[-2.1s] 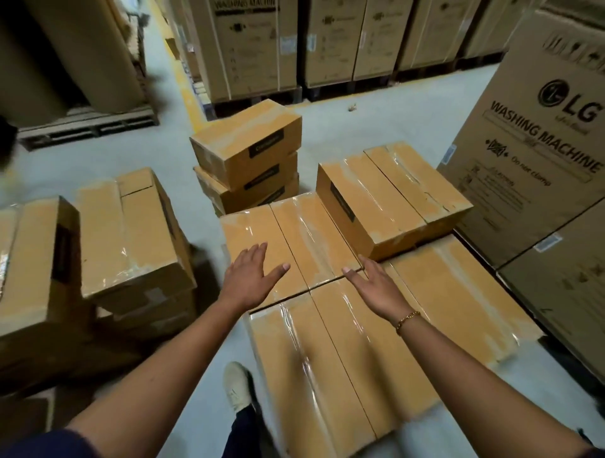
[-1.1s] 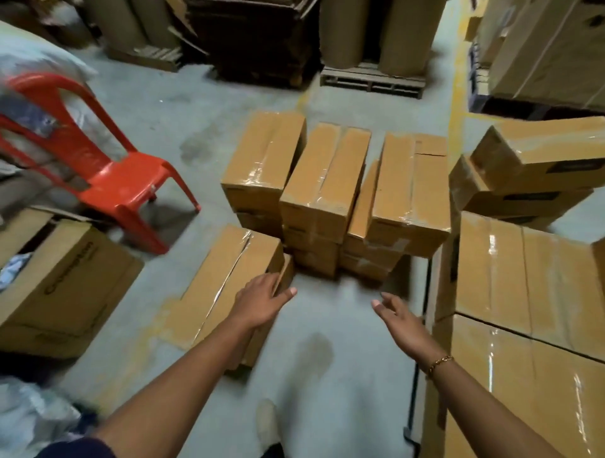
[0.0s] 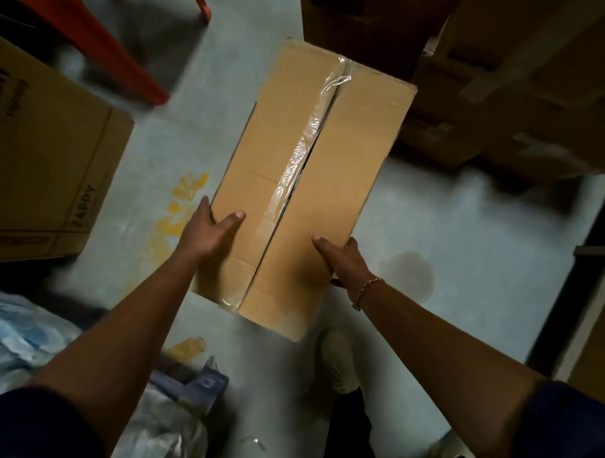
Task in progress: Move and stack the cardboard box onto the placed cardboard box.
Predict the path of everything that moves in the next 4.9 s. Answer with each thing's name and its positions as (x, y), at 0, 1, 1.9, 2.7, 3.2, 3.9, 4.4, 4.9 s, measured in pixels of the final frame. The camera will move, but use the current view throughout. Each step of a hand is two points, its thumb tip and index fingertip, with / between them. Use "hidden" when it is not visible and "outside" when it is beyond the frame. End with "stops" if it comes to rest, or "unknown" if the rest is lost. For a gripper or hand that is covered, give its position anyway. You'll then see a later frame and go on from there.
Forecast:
taped brown cardboard box: (304, 189) (328, 221) outside outside outside outside outside outside
left hand: (242, 210)/(204, 197) (271, 265)/(249, 264) outside outside outside outside outside outside
right hand: (312, 231)/(341, 236) (361, 287)/(380, 269) outside outside outside outside outside outside

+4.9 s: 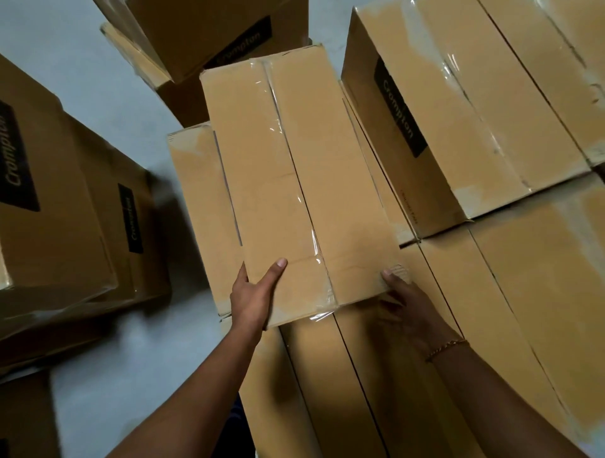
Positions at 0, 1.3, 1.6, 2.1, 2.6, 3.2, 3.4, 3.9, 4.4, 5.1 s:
taped brown cardboard box: (298, 187) (332, 144) (334, 143) (336, 142) (343, 141) stops
taped cardboard box with black mark: (25, 417) (25, 417) (25, 417) (25, 417) (25, 417) (25, 417) (25, 417) (25, 417) (25, 417) (62, 396)
left hand: (284, 258)/(264, 259) (340, 206)/(300, 209) (346, 206)/(301, 206) (346, 207)/(303, 208) (342, 214)/(299, 208) (253, 277)/(218, 246) (206, 367)/(171, 321) outside outside outside
right hand: (381, 273)/(380, 275) (433, 208)/(428, 219) (432, 206)/(428, 218) (429, 209)/(426, 221) (439, 209)/(444, 228) (341, 289)/(372, 245) (299, 356)/(335, 291) outside outside outside

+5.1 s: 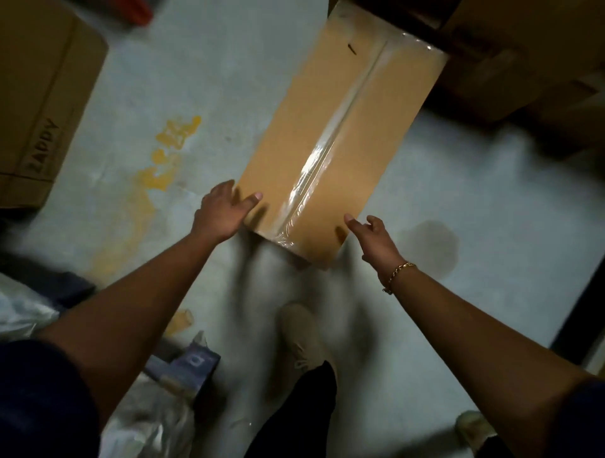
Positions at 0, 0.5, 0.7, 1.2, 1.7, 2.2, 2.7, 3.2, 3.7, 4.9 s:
taped cardboard box with black mark: (338, 137) (340, 139) (344, 146) (393, 179) outside outside outside outside outside outside
left hand: (260, 190)/(231, 184) (270, 175)/(253, 172) (278, 185)/(261, 170) (355, 247)/(325, 228) outside outside outside outside outside outside
right hand: (346, 213)/(367, 215) (332, 203)/(347, 205) (338, 204)/(355, 205) (451, 256)/(454, 250) outside outside outside outside outside outside

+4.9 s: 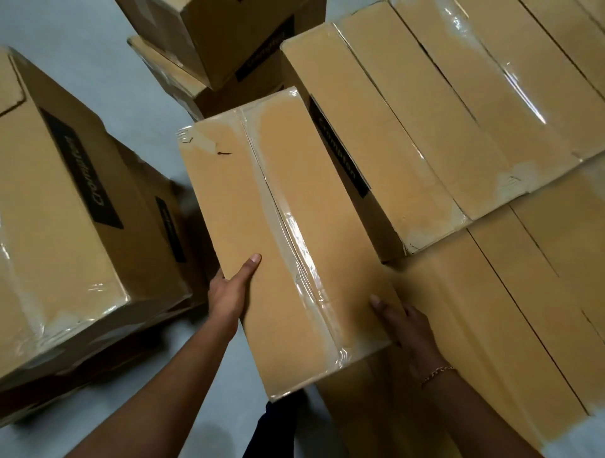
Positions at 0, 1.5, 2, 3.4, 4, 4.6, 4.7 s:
taped cardboard box with black mark: (285, 241) (284, 180) stops
taped cardboard box with cut flap: (66, 222) (66, 222) (66, 222) (66, 222) (36, 215) (91, 213) (91, 213)
left hand: (256, 256)/(242, 259) (257, 204)/(245, 209) (260, 204)/(243, 209) outside outside outside outside
right hand: (370, 300)/(373, 297) (371, 246)/(375, 252) (371, 246)/(375, 252) outside/(325, 431) outside/(66, 290) (27, 249)/(100, 234) (35, 248)/(99, 239)

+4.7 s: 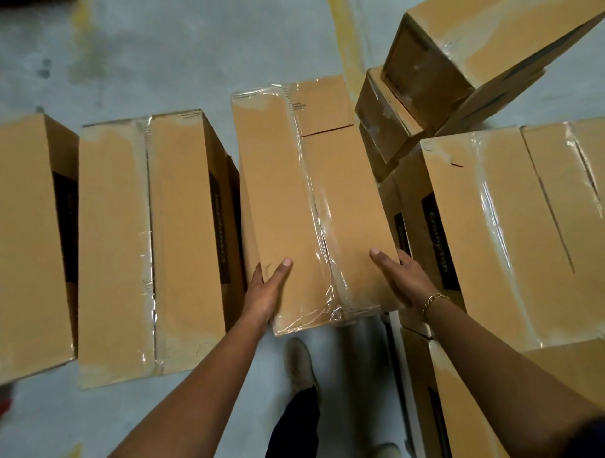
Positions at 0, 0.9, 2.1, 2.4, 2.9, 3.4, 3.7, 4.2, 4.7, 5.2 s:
taped cardboard box with cut flap: (312, 206) (370, 243) outside outside outside outside outside outside (523, 454) (523, 454)
left hand: (289, 258)/(266, 259) outside/(313, 374) outside outside outside outside outside outside outside outside
right hand: (373, 249)/(382, 248) (544, 434)/(545, 379) outside outside outside outside outside outside outside outside

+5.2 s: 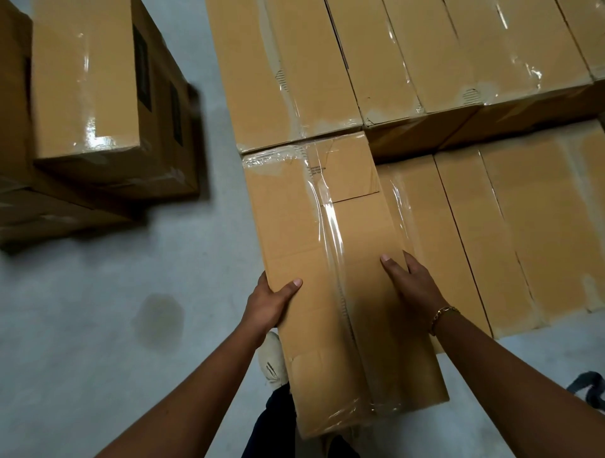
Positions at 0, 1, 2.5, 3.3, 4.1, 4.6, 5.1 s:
taped cardboard box with cut flap: (338, 281) (333, 275) (354, 238) stops
taped brown cardboard box: (14, 94) (14, 94) (14, 94) (14, 94) (14, 94) (14, 96) (6, 106)
left hand: (299, 275)/(277, 267) (300, 271)/(274, 264) outside outside outside outside outside
right hand: (385, 254)/(399, 247) (383, 249)/(399, 242) (258, 400)/(294, 318) outside outside outside outside

